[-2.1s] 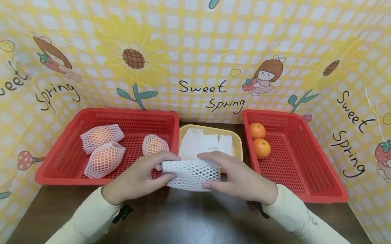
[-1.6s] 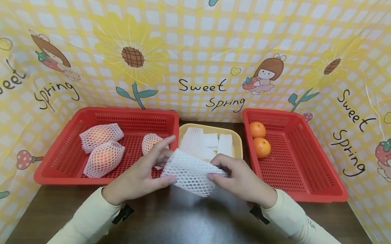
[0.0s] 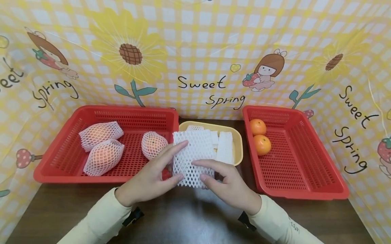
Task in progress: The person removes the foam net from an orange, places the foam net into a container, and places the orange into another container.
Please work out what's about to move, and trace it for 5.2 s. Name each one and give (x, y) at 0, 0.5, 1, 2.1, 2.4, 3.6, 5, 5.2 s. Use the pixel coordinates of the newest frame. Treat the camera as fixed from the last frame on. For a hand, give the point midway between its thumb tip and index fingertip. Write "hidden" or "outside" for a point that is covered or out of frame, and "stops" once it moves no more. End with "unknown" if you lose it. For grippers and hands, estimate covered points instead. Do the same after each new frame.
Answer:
white foam net: (193, 159) (195, 159) (193, 158) (217, 144) (214, 145) (216, 146) (220, 142) (220, 142)
left hand: (180, 159) (180, 160) (179, 159) (176, 171) (175, 173) (178, 177) (149, 142) (149, 147)
right hand: (190, 170) (193, 169) (196, 167) (218, 142) (215, 144) (206, 147) stops

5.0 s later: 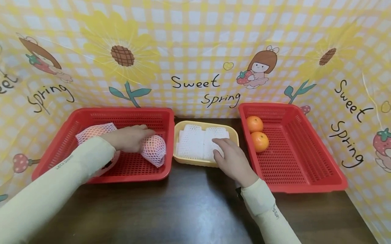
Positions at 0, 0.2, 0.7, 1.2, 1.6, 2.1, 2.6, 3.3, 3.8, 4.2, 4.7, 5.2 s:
white foam net: (154, 150) (154, 152) (156, 150) (150, 143) (153, 146) (166, 159) (173, 164) (179, 163) (186, 166) (191, 167) (191, 167) (189, 164)
orange: (154, 147) (154, 149) (156, 149) (147, 141) (149, 144) (162, 157) (168, 159) (175, 161) (186, 162) (193, 163) (195, 164) (202, 162)
left hand: (145, 143) (145, 148) (150, 149) (142, 141) (145, 143) (156, 156) (163, 159) (169, 159) (177, 158) (174, 156) (173, 156) (170, 154)
right hand: (207, 145) (204, 146) (201, 148) (195, 150) (183, 158) (183, 168) (188, 176) (183, 166) (188, 169) (190, 169) (192, 168) (198, 165)

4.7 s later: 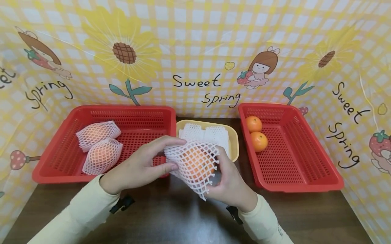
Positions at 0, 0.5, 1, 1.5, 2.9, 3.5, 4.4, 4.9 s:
white foam net: (193, 166) (191, 163) (186, 159) (179, 154) (176, 159) (175, 159) (176, 162) (178, 164)
orange: (197, 163) (204, 161) (212, 162) (235, 154) (266, 156) (263, 157) (261, 159) (263, 160)
left hand: (175, 155) (172, 152) (166, 149) (163, 147) (161, 152) (160, 153) (160, 155) (162, 156)
right hand: (194, 167) (200, 164) (206, 161) (227, 151) (254, 155) (251, 156) (247, 155) (247, 148)

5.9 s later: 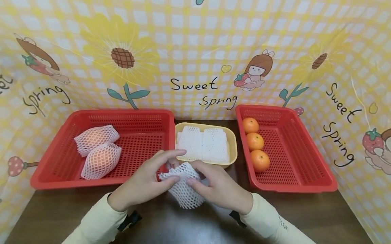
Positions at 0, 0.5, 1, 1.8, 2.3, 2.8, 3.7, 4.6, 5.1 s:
white foam net: (185, 185) (188, 177) (190, 171) (196, 165) (199, 157) (208, 153) (213, 138) (212, 142) (212, 142)
left hand: (176, 165) (179, 165) (172, 163) (184, 164) (185, 150) (194, 147) (200, 137) (204, 143) (203, 143)
right hand: (180, 175) (189, 167) (198, 161) (206, 140) (198, 151) (207, 150) (211, 139) (210, 147) (209, 148)

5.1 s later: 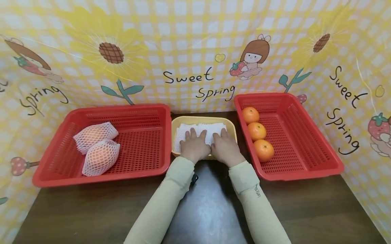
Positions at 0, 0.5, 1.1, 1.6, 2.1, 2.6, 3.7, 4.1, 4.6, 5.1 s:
white foam net: (101, 157) (101, 157) (101, 157) (110, 155) (119, 153) (127, 151) (156, 152) (164, 151) (171, 154) (177, 155)
orange: (101, 156) (101, 156) (101, 156) (110, 154) (119, 152) (128, 150) (155, 152) (163, 151) (169, 154) (176, 155)
left hand: (201, 137) (203, 136) (146, 151) unknown
right hand: (207, 141) (203, 136) (193, 144) (193, 149) (192, 150) (192, 149) (182, 155) (177, 158) (183, 159) (188, 153)

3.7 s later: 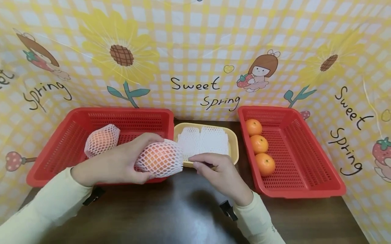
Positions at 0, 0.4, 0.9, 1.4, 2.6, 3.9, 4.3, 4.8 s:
white foam net: (159, 159) (168, 158) (175, 162) (181, 164) (189, 161) (182, 152) (180, 152) (181, 159)
orange: (158, 158) (167, 158) (172, 162) (180, 164) (199, 159) (210, 148) (210, 149) (211, 158)
left hand: (153, 158) (162, 158) (167, 162) (172, 160) (175, 157) (163, 149) (162, 149) (165, 154)
right hand: (185, 163) (180, 166) (186, 168) (193, 162) (191, 160) (203, 146) (202, 148) (202, 156)

